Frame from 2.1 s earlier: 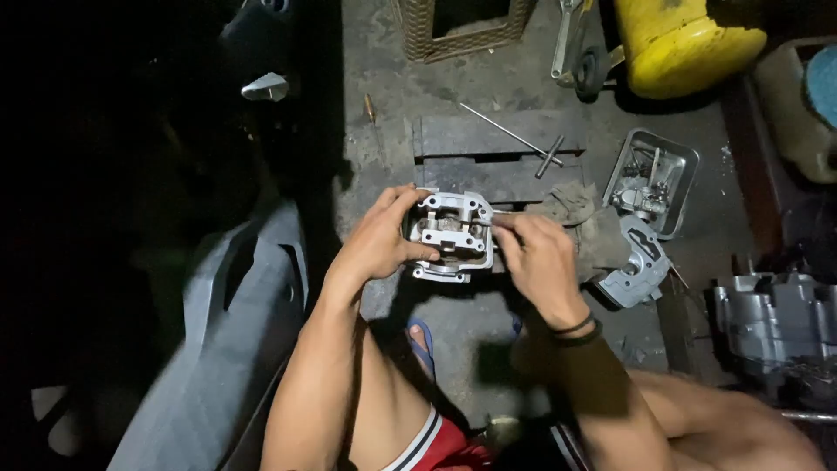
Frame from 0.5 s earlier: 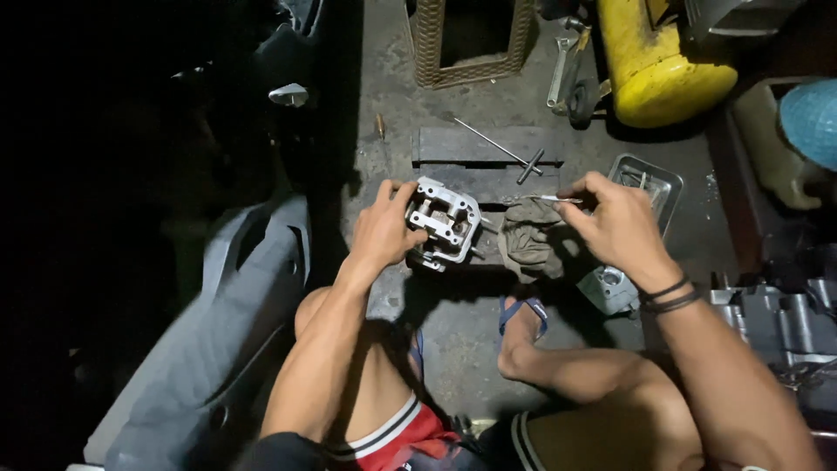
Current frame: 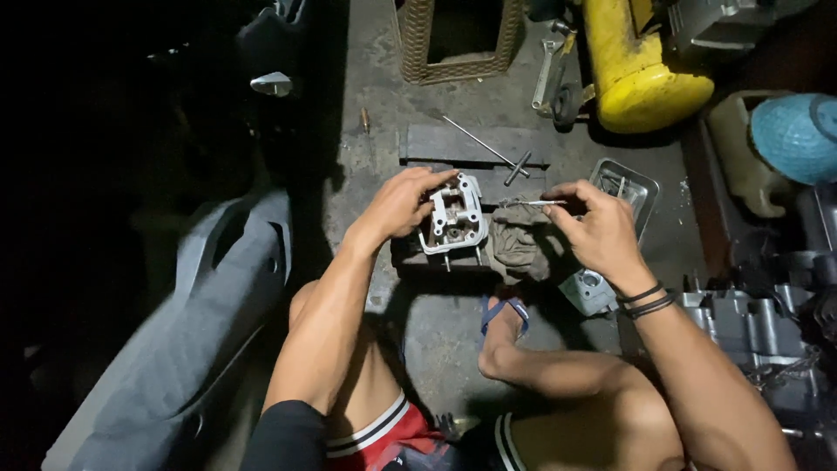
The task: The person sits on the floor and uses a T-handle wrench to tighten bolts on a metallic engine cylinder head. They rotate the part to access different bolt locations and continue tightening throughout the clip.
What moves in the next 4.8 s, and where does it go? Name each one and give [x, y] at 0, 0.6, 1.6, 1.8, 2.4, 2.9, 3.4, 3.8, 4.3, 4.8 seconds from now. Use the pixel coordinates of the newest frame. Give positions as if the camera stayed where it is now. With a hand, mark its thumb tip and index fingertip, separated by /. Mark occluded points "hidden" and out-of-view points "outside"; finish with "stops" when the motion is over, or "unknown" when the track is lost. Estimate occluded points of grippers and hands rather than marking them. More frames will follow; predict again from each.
silver engine cylinder head with rocker arms: [452, 215] [479, 229] [485, 198] [481, 204] [503, 224] stops
small silver metal hand tool: [540, 203] [561, 175] [530, 189] [527, 201] [544, 237] [540, 248] [532, 254] [540, 250] [538, 253] [534, 240]
left hand: [429, 208]/[450, 171] [477, 257]/[455, 198] [463, 227]/[460, 169] [459, 232]/[458, 178] [474, 249]/[489, 203] [475, 256]/[487, 211] stops
right hand: [551, 213]/[553, 197] [575, 177]/[577, 166] [549, 201]/[547, 193] [549, 208]/[546, 200] [567, 243]/[563, 243] [551, 248]/[565, 257] [546, 246]/[553, 273] [552, 254]/[567, 256] [549, 257]/[545, 278] [544, 239]/[540, 263]

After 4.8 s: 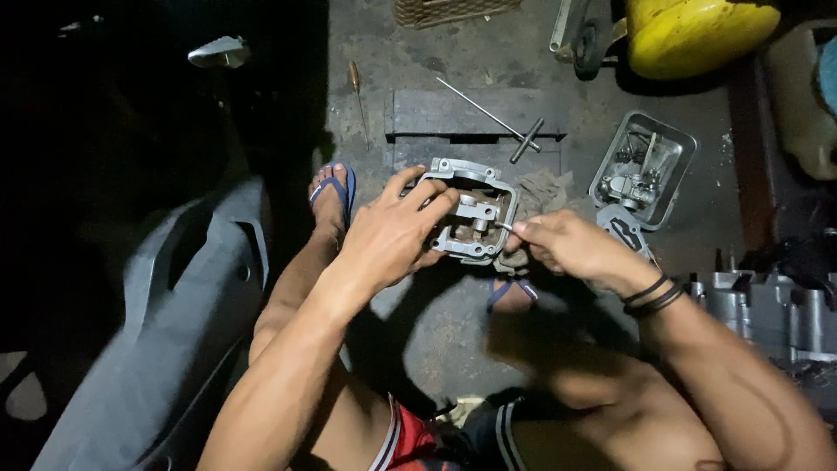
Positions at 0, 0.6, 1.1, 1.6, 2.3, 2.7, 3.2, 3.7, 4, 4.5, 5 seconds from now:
silver engine cylinder head with rocker arms: [469, 212] [477, 214] [477, 211] [481, 208] [486, 205] [486, 201] stops
small silver metal hand tool: [507, 228] [504, 232] [518, 208] [514, 203] [522, 200] [522, 191] [535, 183] [539, 173] [543, 181] [534, 180] [535, 185]
left hand: [433, 251]/[451, 197] [439, 255]/[457, 198] [442, 239]/[459, 170] [453, 237]/[464, 168] [463, 227]/[471, 157] [463, 224]/[470, 154] [456, 211]/[462, 135] [468, 218]/[453, 145] [475, 216]/[455, 146] [481, 213]/[456, 145] [479, 209]/[456, 145]
right hand: [520, 226]/[513, 254] [516, 244]/[508, 233] [535, 210]/[531, 201] [531, 207]/[521, 203] [537, 201]/[533, 196] [545, 192]/[535, 188] [546, 193]/[543, 169] [559, 175]/[548, 165] [564, 178]/[550, 169] [540, 184]/[547, 176] [546, 173]/[546, 182]

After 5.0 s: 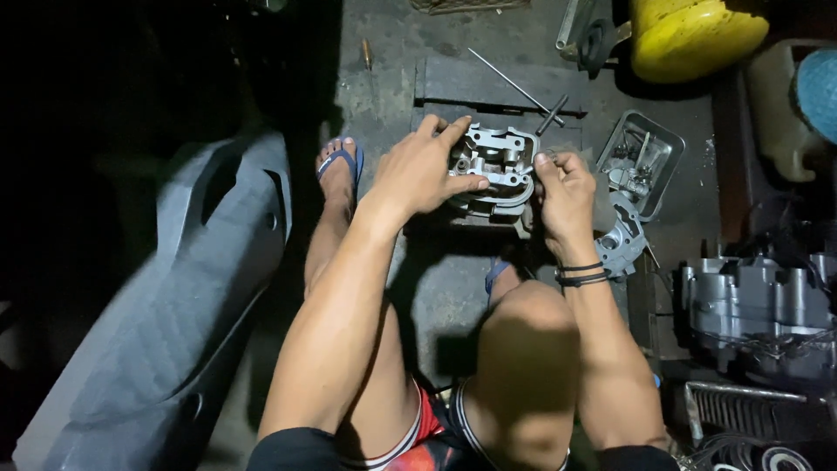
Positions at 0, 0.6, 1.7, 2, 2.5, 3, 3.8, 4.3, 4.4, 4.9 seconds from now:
left hand: [484, 182]/[462, 122] [484, 181]/[464, 122] [476, 189]/[467, 119] stops
right hand: [542, 156]/[541, 165] [546, 157]/[549, 162] [555, 146]/[540, 144] [550, 149]/[532, 151] [556, 150]/[540, 150] [551, 150]/[536, 152] [546, 156]/[530, 158] [535, 161]/[538, 159] [546, 163]/[546, 170] [553, 163]/[551, 195]

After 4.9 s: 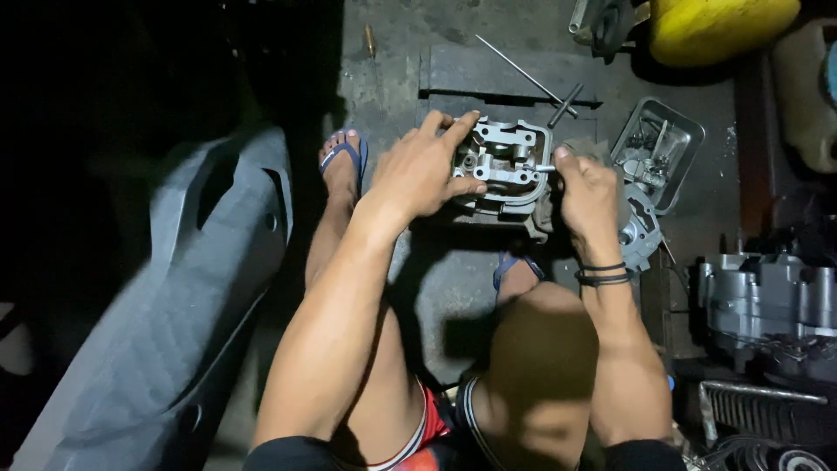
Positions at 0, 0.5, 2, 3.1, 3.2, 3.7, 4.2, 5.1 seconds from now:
right hand: [566, 154]/[563, 188] [565, 158]/[564, 150] [570, 149]/[554, 148] [542, 162]/[552, 140] [551, 158]/[559, 140] [554, 159]/[554, 135] [563, 156]/[557, 150] [550, 159]/[546, 156]

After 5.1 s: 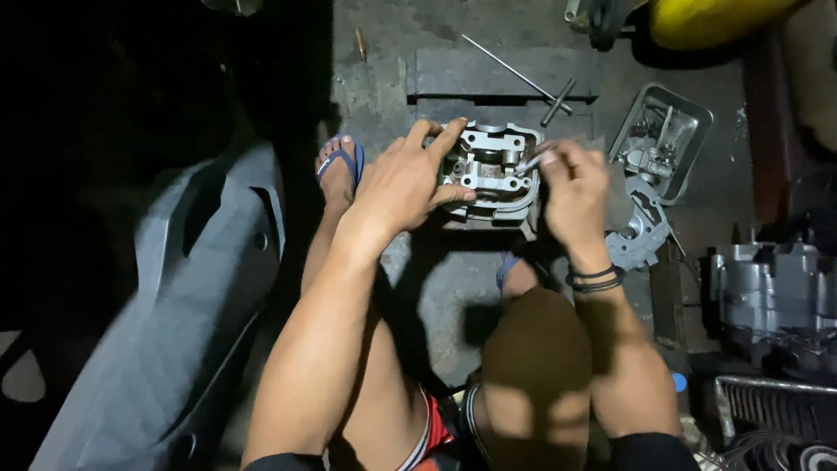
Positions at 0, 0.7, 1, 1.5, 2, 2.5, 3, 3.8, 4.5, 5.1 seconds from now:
silver engine cylinder head with rocker arms: [493, 171] [493, 172] [494, 173] [493, 172] [493, 169] [491, 147] stops
left hand: [468, 193]/[457, 122] [467, 195]/[456, 124] [469, 194]/[457, 125] [467, 195]/[456, 124] [466, 218]/[469, 125] [448, 202]/[474, 140] [460, 187]/[479, 145] [452, 197]/[473, 138] stops
right hand: [546, 156]/[543, 152] [550, 158]/[543, 154] [546, 160]/[541, 159] [542, 160]/[537, 156] [540, 159]/[536, 159] [549, 174]/[543, 164] [535, 174]/[539, 165] [549, 164]/[552, 156] [538, 167]/[540, 159] [539, 168]/[541, 160]

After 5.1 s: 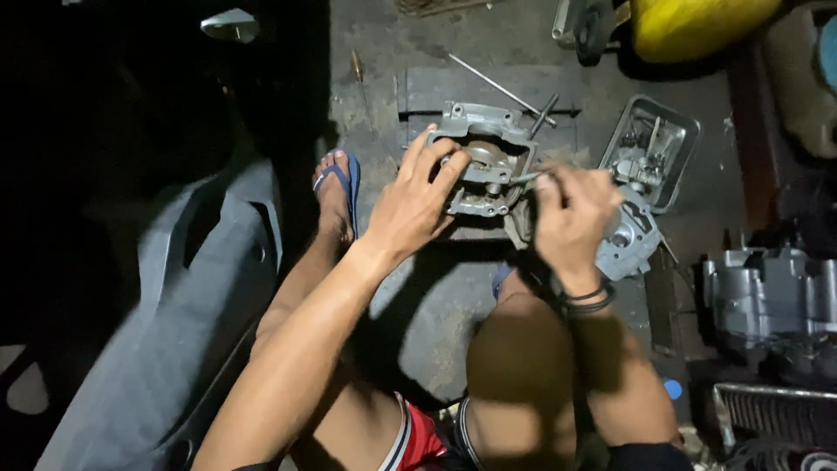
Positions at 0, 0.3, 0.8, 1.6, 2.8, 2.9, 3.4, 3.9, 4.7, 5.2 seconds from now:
small silver metal hand tool: [524, 178] [521, 176] [524, 177] [521, 179] [522, 180] [524, 178] [526, 186] [521, 188] [528, 189] [545, 176]
right hand: [529, 176]/[532, 168] [526, 178]/[532, 171] [530, 176]/[532, 167] [527, 179]/[528, 171] [527, 179]/[527, 171] [535, 178]/[534, 170] [536, 187]/[539, 178] [529, 187]/[531, 180] [535, 186]/[536, 183] [556, 173]/[562, 169]

